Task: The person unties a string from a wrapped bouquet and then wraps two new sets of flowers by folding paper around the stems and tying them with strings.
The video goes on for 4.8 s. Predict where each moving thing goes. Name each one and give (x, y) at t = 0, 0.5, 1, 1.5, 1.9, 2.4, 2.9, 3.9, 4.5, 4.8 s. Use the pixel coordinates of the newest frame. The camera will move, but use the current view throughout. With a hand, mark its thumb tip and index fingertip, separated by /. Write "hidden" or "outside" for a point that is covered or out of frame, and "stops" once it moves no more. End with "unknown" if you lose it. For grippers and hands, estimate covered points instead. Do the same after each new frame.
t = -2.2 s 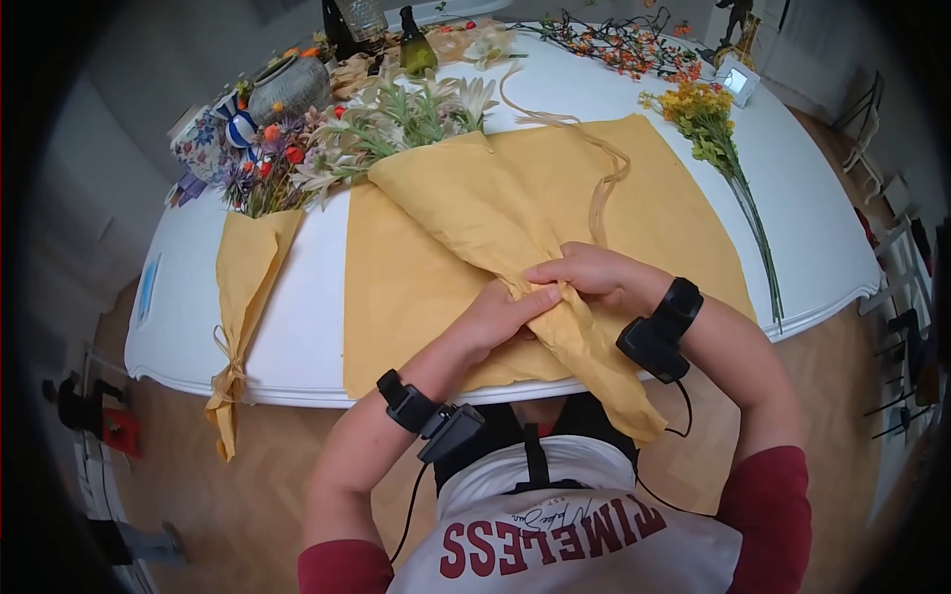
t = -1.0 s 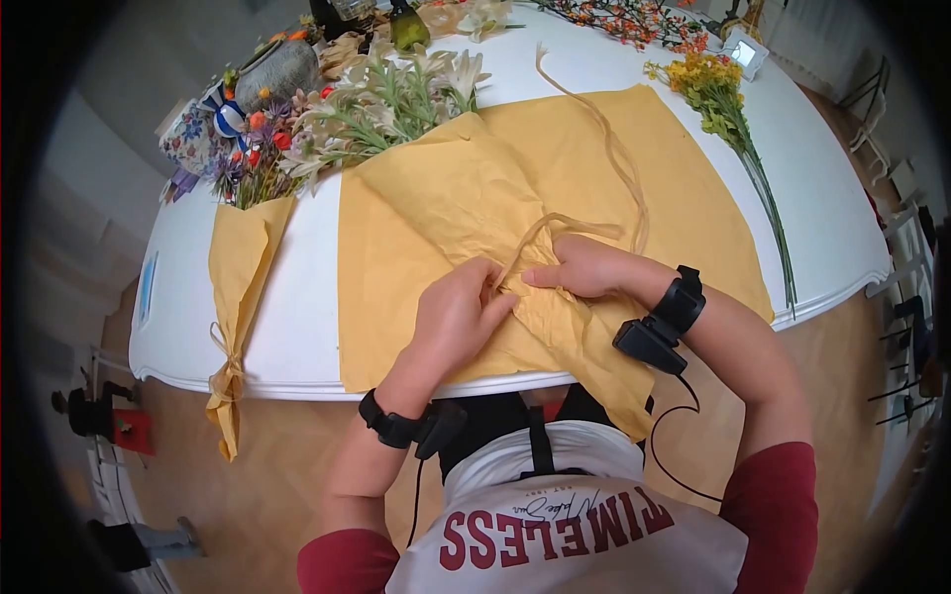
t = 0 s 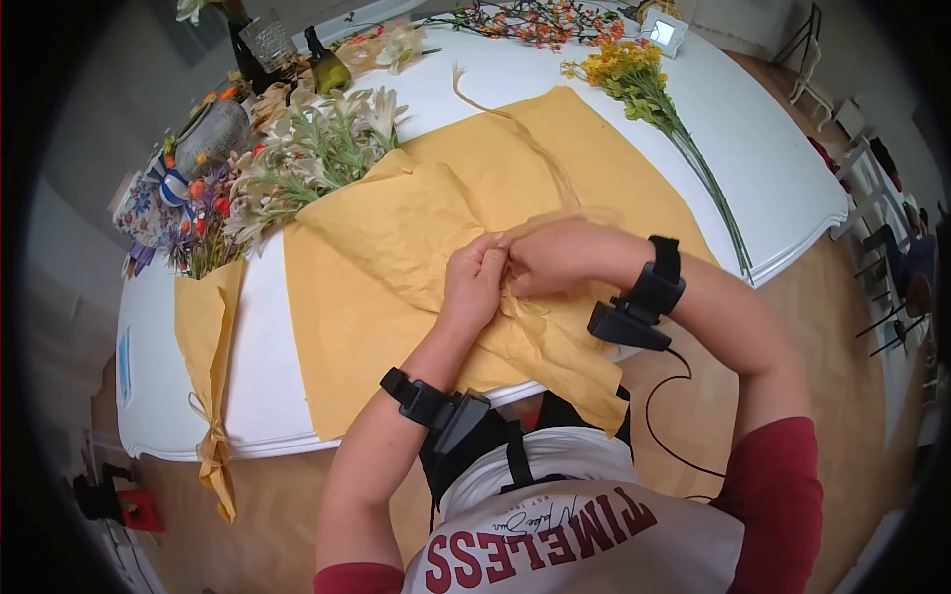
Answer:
white lily bouquet wrapped in yellow paper: (409, 233) (412, 227) (391, 232) (387, 236) (385, 236) (386, 235) (380, 241) stops
tan raffia string: (508, 245) (515, 244) (486, 266) (476, 262) (464, 281) (440, 276) (502, 280) (476, 331) (468, 313) (468, 312)
left hand: (502, 236)/(520, 246) (504, 239)/(515, 259) (459, 223)/(476, 242) (436, 225)/(466, 238) (409, 235)/(436, 242) (391, 286)/(447, 307) (604, 185)/(612, 214) (456, 362)/(449, 362) (455, 298)/(455, 299) (464, 310)/(467, 306)
right hand: (516, 287)/(532, 277) (558, 35)/(557, 35) (511, 255)/(515, 262) (485, 281)/(491, 274) (470, 301)/(477, 294) (468, 305)/(471, 300) (473, 324)/(454, 312) (485, 327)/(475, 327) (477, 319)/(471, 310) (472, 312)/(466, 307)

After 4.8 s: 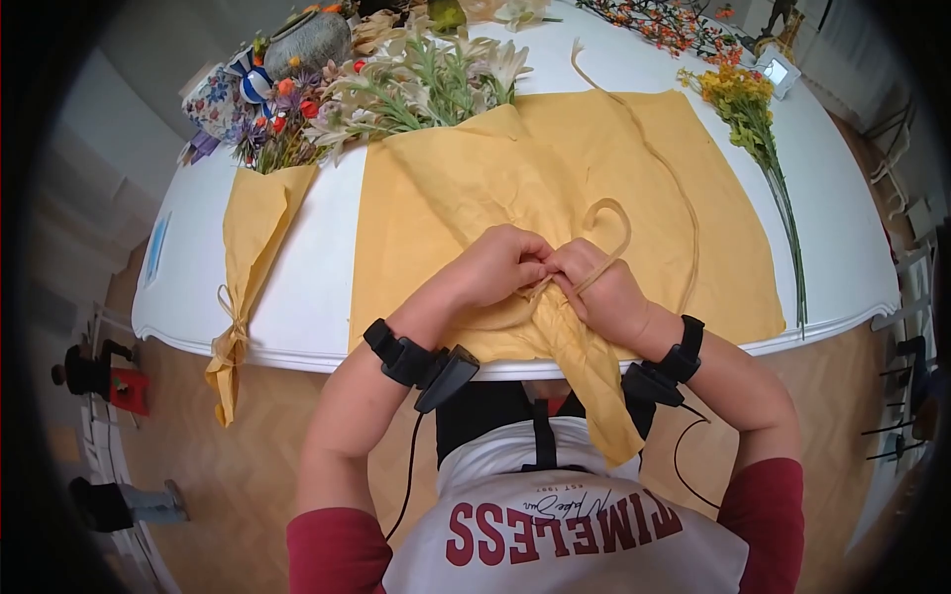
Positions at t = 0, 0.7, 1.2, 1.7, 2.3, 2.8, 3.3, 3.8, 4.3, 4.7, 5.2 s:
tan raffia string: (547, 278) (559, 282) (566, 273) (560, 275) (560, 274) (557, 274) (557, 270) (571, 271) stops
left hand: (547, 274)/(550, 272) (506, 273)/(500, 270) (527, 244)/(521, 244) (518, 267)/(513, 265) (524, 276)/(521, 274) (521, 272)/(519, 270) (525, 246)/(526, 243) (615, 200)/(618, 196) (551, 260)/(537, 254) (571, 302)/(559, 312) (564, 264)/(561, 257)
right hand: (556, 279)/(554, 271) (614, 274)/(639, 285) (599, 217)/(604, 262) (591, 218)/(596, 255) (589, 275)/(617, 290) (571, 240)/(571, 259) (560, 255)/(567, 269) (564, 232)/(554, 252) (569, 232)/(560, 261) (572, 256)/(561, 263) (577, 270)/(571, 265)

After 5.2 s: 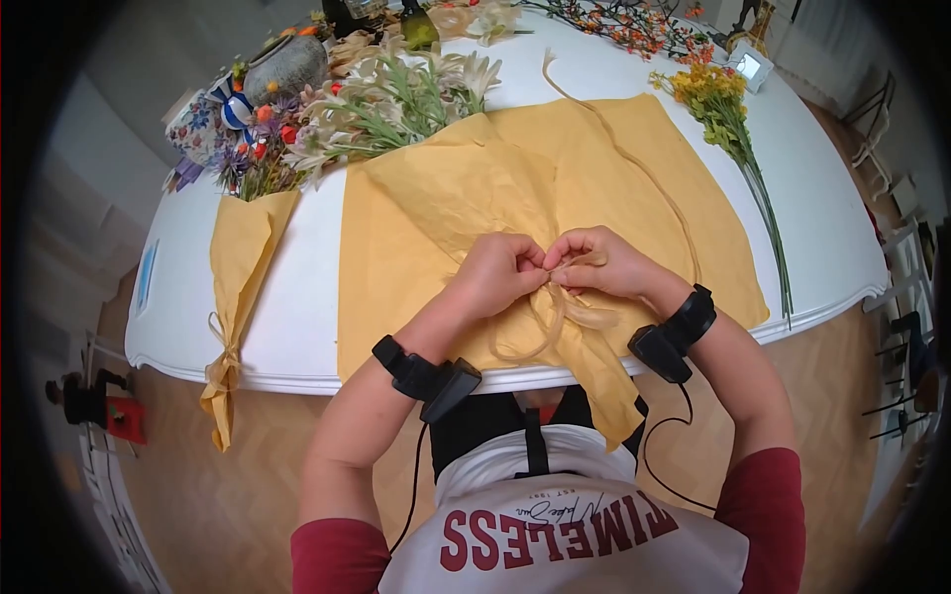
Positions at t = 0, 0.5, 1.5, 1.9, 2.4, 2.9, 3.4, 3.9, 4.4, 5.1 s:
white lily bouquet wrapped in yellow paper: (470, 190) (470, 190) (470, 190) (470, 190) (470, 190) (470, 190) (445, 208) (437, 202) (464, 157) (228, 200)
tan raffia string: (550, 282) (545, 278) (550, 288) (546, 277) (543, 279) (545, 280) (489, 304) (462, 319) (452, 320) (206, 331)
left hand: (543, 273)/(540, 267) (543, 258)/(546, 255) (541, 255)/(537, 252) (504, 254)/(498, 253) (480, 242)/(479, 245) (471, 269)/(462, 271) (459, 267)/(487, 264) (465, 273)/(467, 249) (461, 271)/(468, 228) (203, 285)/(207, 240)
right hand: (556, 278)/(549, 274) (552, 267)/(552, 258) (555, 269)/(565, 261) (561, 278)/(574, 274) (559, 288)/(576, 288) (574, 289)/(569, 262) (536, 335)/(516, 293) (562, 282)/(561, 285) unknown

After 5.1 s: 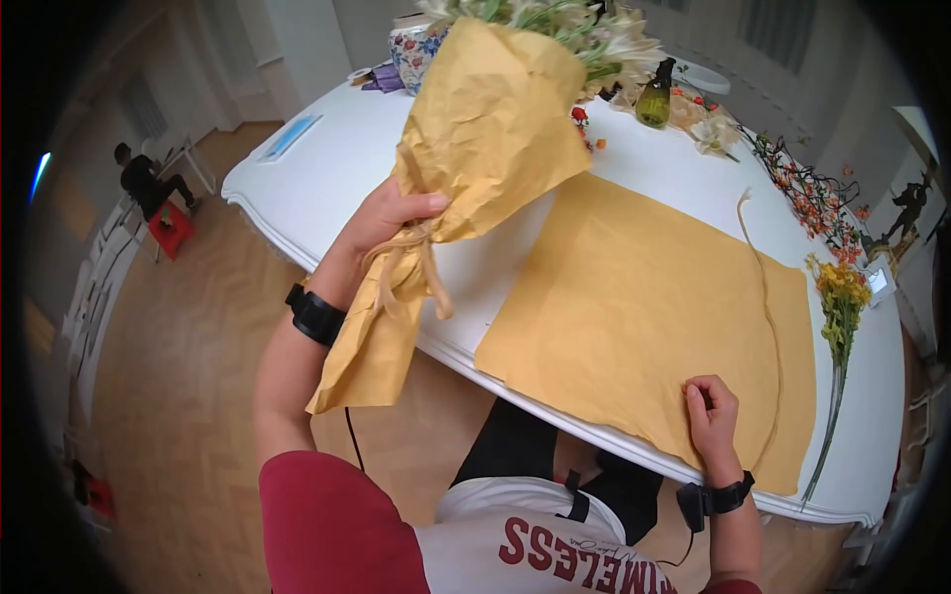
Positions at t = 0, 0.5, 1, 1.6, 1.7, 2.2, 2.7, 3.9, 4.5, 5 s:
white lily bouquet wrapped in yellow paper: (475, 141) (432, 179) stops
tan raffia string: (416, 238) (366, 244) (378, 263) stops
tan raffia string: (768, 313) (768, 313) (768, 313) (768, 313) (768, 313) (791, 366) (815, 257) (802, 251) stops
left hand: (446, 198)/(456, 162) (389, 225)/(398, 207) (339, 224)/(336, 195) (633, 410)/(664, 381) (662, 406)/(692, 379) (656, 411)/(693, 390) (682, 387)/(694, 378) stops
right hand: (694, 386)/(692, 388) (695, 385)/(693, 389) (693, 387)/(691, 388) (696, 393)/(696, 389) (700, 404)/(701, 398) (791, 387)/(790, 381) (825, 261)/(823, 254) (759, 245)/(761, 228) (832, 414)/(834, 419) (835, 407)/(830, 414)

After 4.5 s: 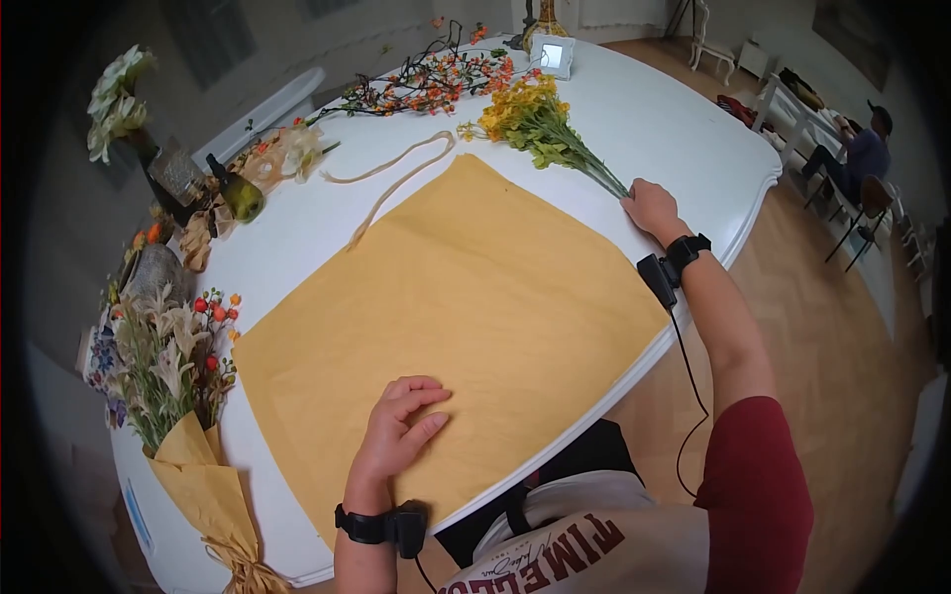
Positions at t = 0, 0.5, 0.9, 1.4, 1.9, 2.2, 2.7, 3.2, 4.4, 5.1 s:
yellow flower stem: (606, 178) (597, 174) (617, 87) (321, 262) (336, 326) (335, 325) (347, 332) stops
yellow flower stem: hidden hidden hidden hidden hidden hidden hidden (610, 197) (524, 106) (331, 318)
left hand: (446, 420)/(447, 398) (445, 419)/(446, 399) (443, 417)/(444, 399) (441, 418)/(441, 398) (439, 419)/(438, 397) (439, 417)/(438, 398) (436, 414)/(438, 401) (439, 413)/(439, 399) (431, 408)/(433, 394) (437, 412)/(438, 395)
right hand: (627, 201)/(635, 198) (620, 200)/(624, 207) (632, 122)/(634, 121) (370, 307)/(365, 296) (390, 355)/(387, 344) (387, 354)/(385, 344) (534, 215)/(536, 210) (624, 204)/(629, 205) (528, 141)/(522, 130) (361, 338)/(355, 327)

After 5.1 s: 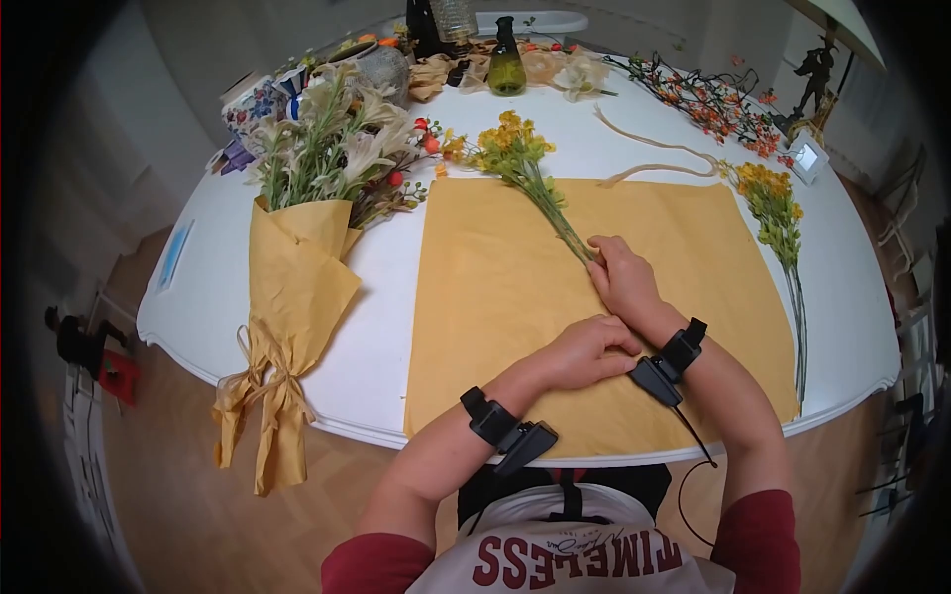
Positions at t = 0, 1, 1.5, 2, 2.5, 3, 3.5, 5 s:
yellow flower stem: (568, 227) (564, 230) (582, 242) stops
yellow flower stem: hidden hidden hidden (802, 299) (822, 261) (781, 208) (590, 238) (607, 253)
yellow flower stem: hidden hidden hidden (810, 293) (810, 293) (810, 293) (810, 293) (804, 262)
right hand: (594, 262)/(595, 250) (588, 273)/(587, 252) (763, 274)/(768, 263) (805, 322)/(805, 325) (817, 275)/(818, 277) (782, 237)/(782, 240) (627, 273)/(635, 274) (811, 298)/(811, 301)

